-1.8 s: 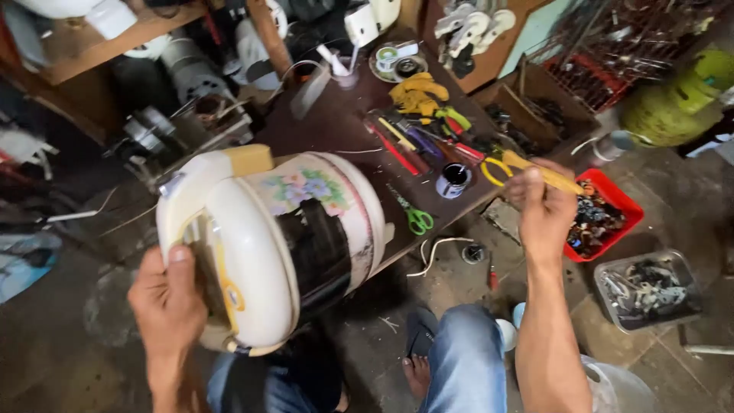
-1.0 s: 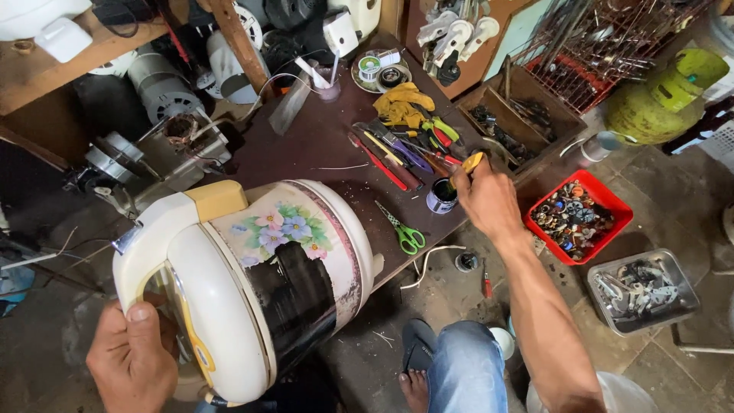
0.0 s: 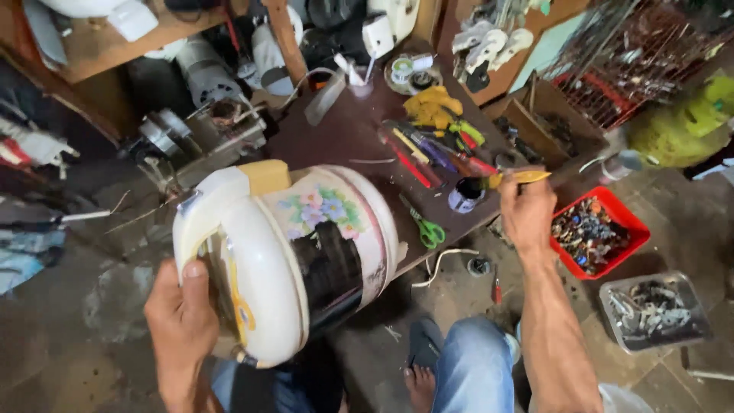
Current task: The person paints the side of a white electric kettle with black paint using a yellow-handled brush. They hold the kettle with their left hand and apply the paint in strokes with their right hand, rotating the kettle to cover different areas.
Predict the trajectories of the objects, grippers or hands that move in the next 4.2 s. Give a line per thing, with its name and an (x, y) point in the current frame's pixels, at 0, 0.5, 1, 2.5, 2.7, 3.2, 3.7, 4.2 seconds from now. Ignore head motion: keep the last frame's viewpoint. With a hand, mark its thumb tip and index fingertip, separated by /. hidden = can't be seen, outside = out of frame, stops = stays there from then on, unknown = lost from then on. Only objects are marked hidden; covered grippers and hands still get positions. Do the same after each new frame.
white electric kettle with floral side: (287, 258) (288, 260) (302, 271) (300, 277) stops
yellow-handled paintbrush: (508, 179) (560, 204) (413, 273) (392, 264) (389, 271) (389, 264) (394, 253) (392, 270)
left hand: (192, 265)/(198, 278) (190, 270)/(204, 282) (206, 286)/(217, 288) (206, 302)/(210, 307) (207, 303)/(211, 308) (206, 303)/(216, 296) (209, 304)/(216, 299) (209, 304)/(215, 303)
right hand: (512, 173)/(509, 176) (585, 214)/(573, 208) (419, 280)/(422, 265) (388, 274)/(388, 260) (385, 286)/(384, 267) (387, 274)/(389, 259) (396, 259)/(395, 250) (388, 279)/(390, 265)

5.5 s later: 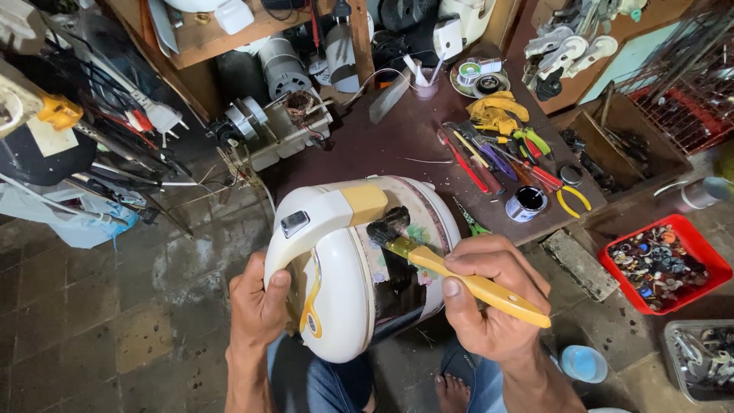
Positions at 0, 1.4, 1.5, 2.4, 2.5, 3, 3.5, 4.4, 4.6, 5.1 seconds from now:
yellow-handled paintbrush: (452, 271) (446, 273) (445, 273) (465, 316) (466, 323) (487, 258) (467, 247) (472, 256) (472, 263) (474, 277)
right hand: (448, 279)/(453, 264) (436, 277)/(444, 264) (436, 278)/(442, 263) (465, 329)/(462, 310) (467, 334)/(465, 318) (509, 241)/(499, 245) (482, 235)/(476, 238) (486, 245)/(483, 252) (487, 251)/(483, 260) (488, 268)/(486, 273)

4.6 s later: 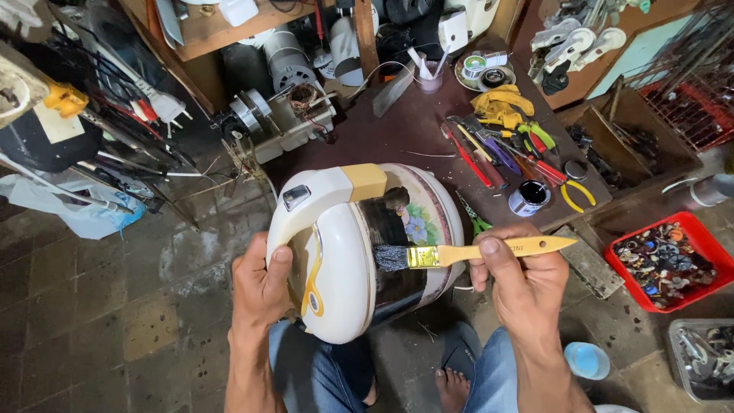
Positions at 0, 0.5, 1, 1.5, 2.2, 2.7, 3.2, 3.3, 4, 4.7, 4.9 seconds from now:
yellow-handled paintbrush: (470, 252) (473, 266) (473, 276) (473, 253) (468, 221) (467, 210) (468, 206) (473, 209) (481, 260) (469, 256) (469, 256)
left hand: (282, 251)/(288, 251) (282, 251)/(287, 250) (280, 251)/(285, 249) (284, 253)/(287, 252) (282, 250)/(292, 256) (286, 249)/(296, 257) (287, 249)/(296, 256) (286, 249)/(296, 256) (296, 259)/(298, 258) stops
right hand: (486, 241)/(482, 250) (486, 257)/(485, 263) (488, 268)/(481, 272) (487, 241)/(483, 248) (482, 205)/(479, 209) (481, 193)/(479, 199) (483, 188)/(481, 194) (493, 194)/(488, 198) (496, 251)/(498, 271) (481, 239)/(482, 259) (478, 237)/(480, 256)

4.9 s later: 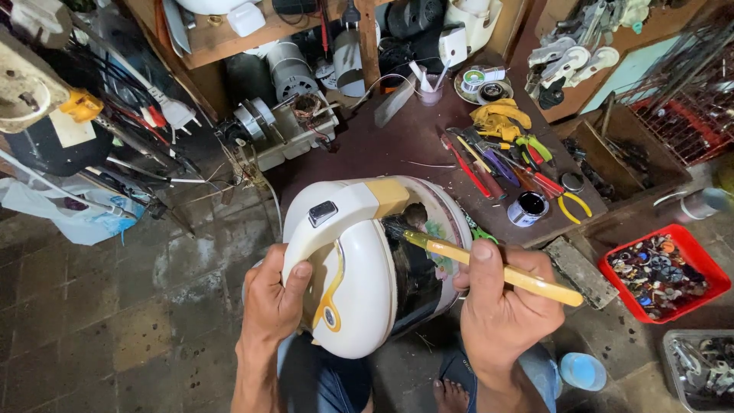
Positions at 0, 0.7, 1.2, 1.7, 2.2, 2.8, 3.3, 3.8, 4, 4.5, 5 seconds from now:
white electric kettle with floral side: (375, 264) (374, 264) (374, 264) (373, 262) (374, 262) (373, 261) (371, 259) (370, 254) (368, 251) (368, 242) (367, 238)
yellow-handled paintbrush: (476, 262) (472, 260) (469, 259) (473, 268) (479, 279) (492, 261) (499, 242) (478, 227) (493, 216) (491, 209) (494, 187)
left hand: (304, 266)/(304, 257) (303, 266)/(303, 260) (303, 266)/(304, 256) (303, 265)/(303, 258) (302, 263)/(302, 260) (301, 262)/(300, 262) (297, 259)/(301, 252) (291, 247)/(293, 254) (285, 238)/(291, 253) (284, 219)/(289, 239) (287, 212)/(288, 235)
right hand: (486, 243)/(486, 262) (473, 243)/(479, 265) (469, 242)/(475, 261) (467, 251)/(475, 267) (480, 263)/(485, 281) (503, 245)/(503, 261) (516, 229)/(519, 243) (491, 216)/(484, 223) (508, 207)/(501, 206) (510, 200)/(500, 195) (499, 193)/(506, 185)

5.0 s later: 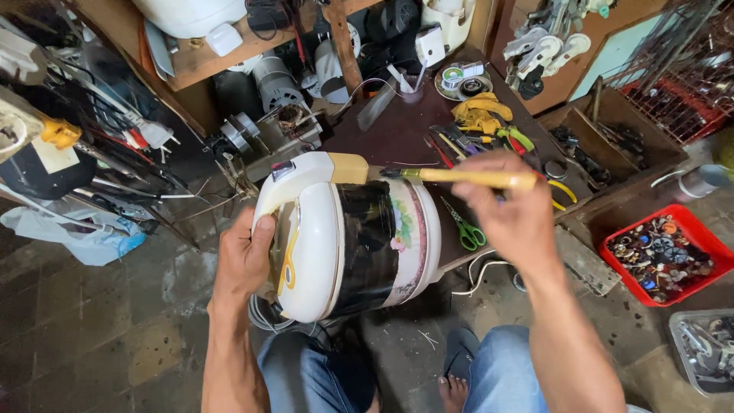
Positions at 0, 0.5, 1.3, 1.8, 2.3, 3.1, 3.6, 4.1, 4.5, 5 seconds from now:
yellow-handled paintbrush: (453, 176) (446, 309) (458, 234) (456, 202) (438, 229) (446, 248) (466, 332) (461, 238) (481, 182) (439, 251)
left hand: (265, 215)/(269, 237) (265, 215)/(262, 235) (272, 205)/(271, 228) (274, 210)/(275, 227) (278, 212)/(278, 229) (279, 205)/(282, 217) (272, 199)/(271, 220) (268, 198)/(271, 218) (264, 202)/(269, 221) (262, 208)/(269, 226)
right hand: (458, 181)/(463, 173) (442, 325)/(453, 315) (470, 229)/(462, 224) (472, 192)/(464, 189) (432, 238)/(441, 230) (434, 260)/(454, 247) (473, 341)/(472, 331) (469, 239)/(470, 230) (491, 175)/(492, 169) (432, 257)/(430, 247)

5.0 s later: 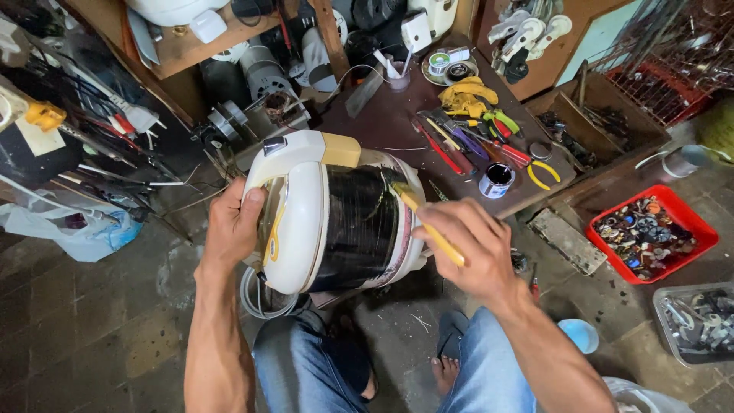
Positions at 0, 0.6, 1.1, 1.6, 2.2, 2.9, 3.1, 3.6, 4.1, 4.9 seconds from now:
yellow-handled paintbrush: (424, 219) (434, 200) (476, 217) (445, 146) (430, 158) (435, 168) (435, 171) (433, 156) (441, 170) (460, 177)
left hand: (252, 187)/(261, 206) (255, 192)/(263, 207) (251, 192)/(263, 209) (248, 179)/(251, 214) (245, 171)/(254, 204) (246, 169)/(257, 201) (245, 169)/(255, 203) (249, 168)/(256, 203) (253, 168)/(256, 202) (257, 165)/(259, 201)
right hand: (418, 226)/(415, 215) (427, 208)/(427, 199) (475, 215)/(480, 215) (451, 130)/(450, 142) (433, 144)/(433, 157) (437, 151)/(436, 163) (437, 155)/(438, 166) (439, 140)/(440, 153) (442, 153)/(444, 166) (475, 155)/(470, 174)

